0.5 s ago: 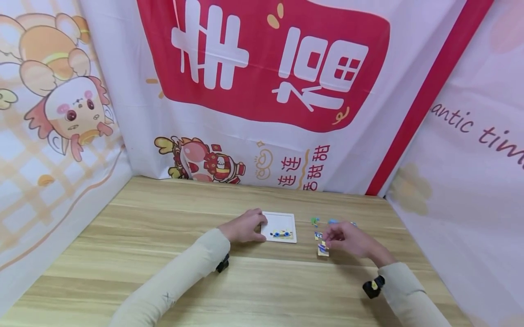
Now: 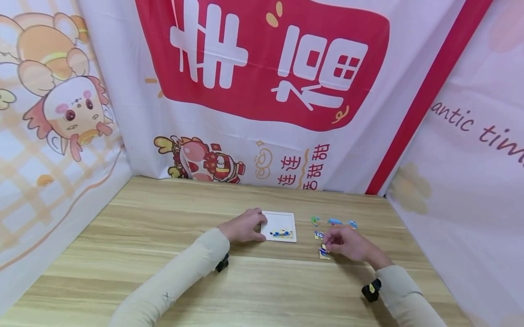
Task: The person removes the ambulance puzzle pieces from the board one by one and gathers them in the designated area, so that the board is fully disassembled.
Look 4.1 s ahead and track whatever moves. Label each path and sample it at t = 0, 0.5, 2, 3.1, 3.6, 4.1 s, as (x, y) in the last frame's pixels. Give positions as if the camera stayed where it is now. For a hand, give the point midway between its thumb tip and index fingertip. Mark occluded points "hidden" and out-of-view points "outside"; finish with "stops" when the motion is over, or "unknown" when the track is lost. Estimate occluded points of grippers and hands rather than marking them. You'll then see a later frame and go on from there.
puzzle piece with blue wheel and black tab: (277, 234) (277, 234) (277, 234) (282, 234) (315, 239) (343, 253)
right hand: (321, 246) (311, 239) (278, 233) (283, 228) (315, 234) (342, 247)

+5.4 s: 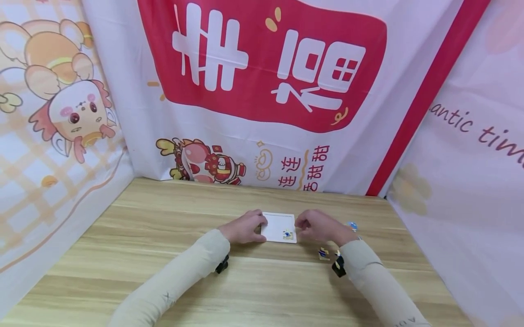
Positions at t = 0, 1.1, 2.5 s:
yellow corner puzzle piece with blue wheel: (288, 235) (288, 235) (359, 247)
right hand: (294, 231) (284, 234) (356, 241)

